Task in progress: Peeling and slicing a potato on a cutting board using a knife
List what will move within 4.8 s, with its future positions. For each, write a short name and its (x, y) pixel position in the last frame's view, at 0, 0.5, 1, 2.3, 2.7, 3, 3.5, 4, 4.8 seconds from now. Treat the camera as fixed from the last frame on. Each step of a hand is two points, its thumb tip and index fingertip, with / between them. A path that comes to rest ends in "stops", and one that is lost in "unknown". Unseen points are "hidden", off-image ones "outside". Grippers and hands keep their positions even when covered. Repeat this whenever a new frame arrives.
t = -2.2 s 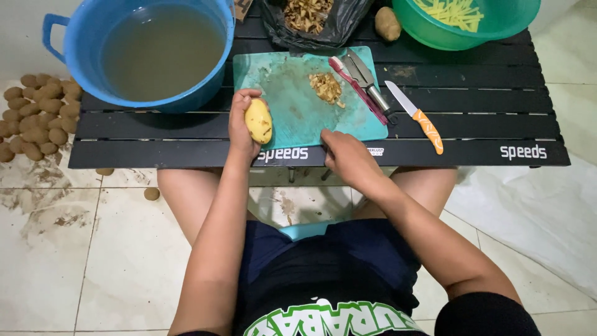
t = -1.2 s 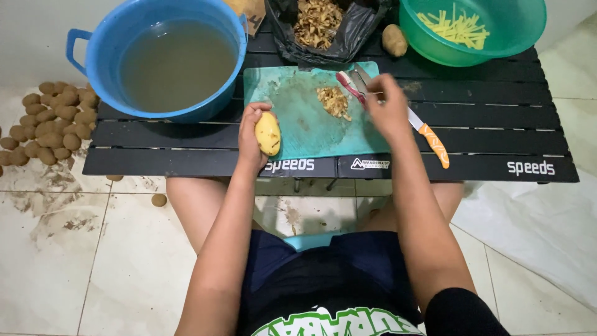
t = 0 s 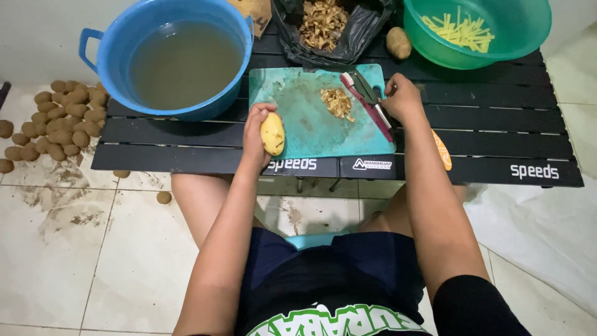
peeled potato: (272, 133) (270, 144) (274, 135) (288, 127) (296, 125) stops
teal cutting board: (320, 111) (325, 124) stops
metal vegetable peeler: (372, 100) (372, 100) (380, 116) (384, 102) (371, 105) (357, 116) (335, 129) (396, 129) (383, 92)
left hand: (264, 111)/(271, 108) (263, 122)/(271, 117) (257, 120)/(265, 116) (286, 119)/(288, 112) (295, 129)/(289, 106) (305, 132)/(291, 101) (293, 125)/(288, 109) stops
right hand: (384, 99)/(388, 92) (389, 123)/(395, 114) (381, 131)/(390, 124) (385, 125)/(396, 112) (374, 131)/(374, 137) (351, 148)/(362, 138) (343, 149)/(348, 143) (387, 135)/(400, 122) (404, 116)/(424, 102)

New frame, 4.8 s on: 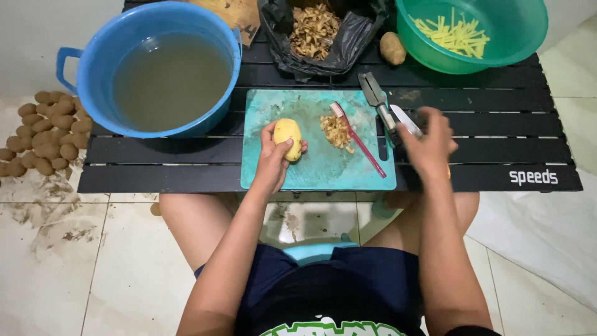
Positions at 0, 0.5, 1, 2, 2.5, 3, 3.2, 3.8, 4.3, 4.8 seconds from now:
peeled potato: (287, 139) (290, 139) (283, 127) (288, 154) (293, 145) (303, 143) (304, 142) (304, 142) (305, 139) (310, 139)
orange-handled knife: (414, 130) (423, 140) (374, 158) (336, 172) (334, 164) (326, 161) (325, 159) (324, 158) (317, 153) (331, 154)
left hand: (290, 140)/(279, 123) (293, 143)/(280, 121) (292, 140)/(284, 107) (294, 174)/(297, 144) (299, 149)/(287, 134) (303, 145)/(302, 133) (308, 145)/(305, 135) (305, 144)/(302, 134) (305, 144)/(303, 133) (315, 145)/(312, 131)
right hand: (401, 127)/(420, 112) (418, 151)/(431, 142) (372, 169)/(379, 157) (339, 180)/(347, 174) (341, 176)/(344, 164) (333, 173)/(331, 156) (333, 171)/(330, 154) (331, 171)/(328, 158) (324, 165)/(319, 153) (335, 165)/(333, 156)

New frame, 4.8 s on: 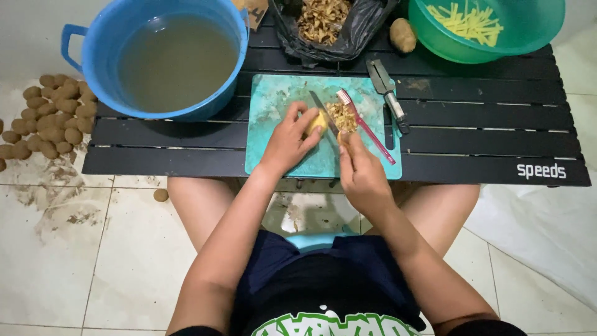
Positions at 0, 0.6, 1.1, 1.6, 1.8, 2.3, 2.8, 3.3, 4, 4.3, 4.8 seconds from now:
orange-handled knife: (338, 134) (329, 136) (324, 139) (326, 136) (330, 137) (329, 137) (326, 135) (323, 138) stops
right hand: (340, 149)/(338, 140) (332, 152)/(327, 139) (328, 160)/(324, 140) (333, 159)/(328, 137) (335, 160)/(333, 137) (334, 160)/(332, 138) (333, 163)/(329, 138) (329, 161)/(324, 142) stops

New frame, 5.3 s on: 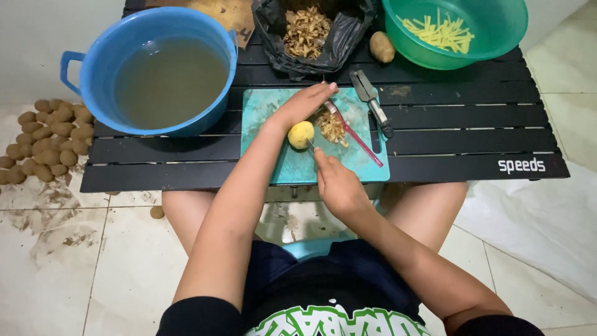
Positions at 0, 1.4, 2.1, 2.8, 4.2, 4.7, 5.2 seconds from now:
peeled potato: (301, 134) (304, 121) hidden hidden (304, 151) (308, 150) (294, 129)
orange-handled knife: (313, 149) (325, 141) (319, 143) (317, 145) (322, 171) (324, 167) (308, 145)
left hand: (335, 87)/(338, 90) (276, 104)/(277, 96) (351, 121)/(342, 113) (345, 123)/(341, 119) (305, 152)/(299, 141) (306, 145)/(302, 141) (310, 125)/(306, 116)
right hand: (320, 171)/(316, 151) (329, 148)/(324, 148) (318, 151)/(325, 155) (313, 152)/(317, 155) (318, 172)/(318, 189) (319, 167)/(318, 181) (311, 152)/(313, 152)

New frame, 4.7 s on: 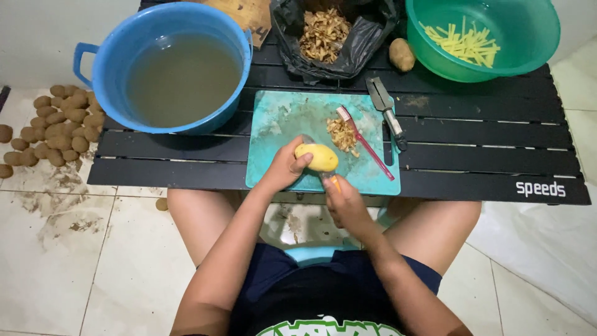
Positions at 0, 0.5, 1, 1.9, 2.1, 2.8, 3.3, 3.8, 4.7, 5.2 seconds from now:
peeled potato: (316, 158) (303, 136) (301, 134) (297, 131) (295, 133) (284, 136) (276, 149) (279, 151) (262, 136) (289, 138)
peeled potato half: hidden hidden hidden hidden hidden hidden (281, 131) (285, 104) (265, 103) (265, 103)
orange-handled knife: (332, 177) (317, 154) (309, 127) (309, 136) (304, 145) (336, 160) (345, 162) stops
left hand: (314, 152)/(311, 147) (321, 134)/(317, 123) (316, 97)/(307, 123) (313, 101)/(301, 120) (314, 104)/(301, 117) (292, 147)/(287, 124) (287, 149)/(272, 113) (293, 108)/(287, 92) (254, 135)/(271, 136) (286, 137)/(284, 123)
right hand: (327, 177)/(325, 191) (319, 162)/(321, 161) (309, 131)/(319, 137) (307, 146)/(313, 150) (303, 152)/(309, 154) (339, 162)/(343, 169) (350, 170)/(345, 174) stops

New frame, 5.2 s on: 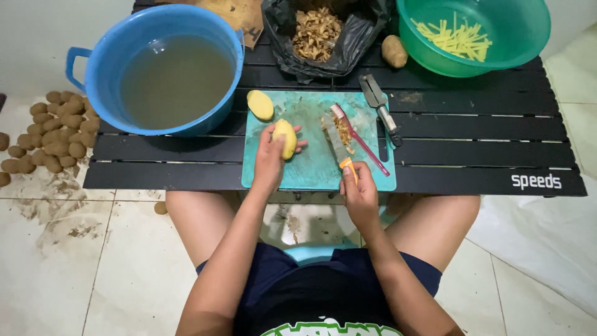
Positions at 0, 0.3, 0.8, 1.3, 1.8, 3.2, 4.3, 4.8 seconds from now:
peeled potato: (285, 139) (299, 148) (291, 152) (306, 154) (306, 157) (299, 154) stops
orange-handled knife: (345, 162) (344, 161) (339, 159) (329, 153) (337, 153) (314, 163) (332, 189) (329, 189)
left hand: (282, 138)/(280, 125) (308, 153)/(298, 136) (301, 174)/(289, 135) (313, 170)/(309, 139) (313, 170)/(312, 150) (304, 173)/(300, 155) stops
right hand: (348, 169)/(342, 170) (347, 167)/(343, 166) (341, 170)/(342, 162) (329, 162)/(327, 151) (339, 159)/(337, 149) (318, 169)/(313, 168) (333, 203)/(331, 191) (328, 205)/(324, 192)

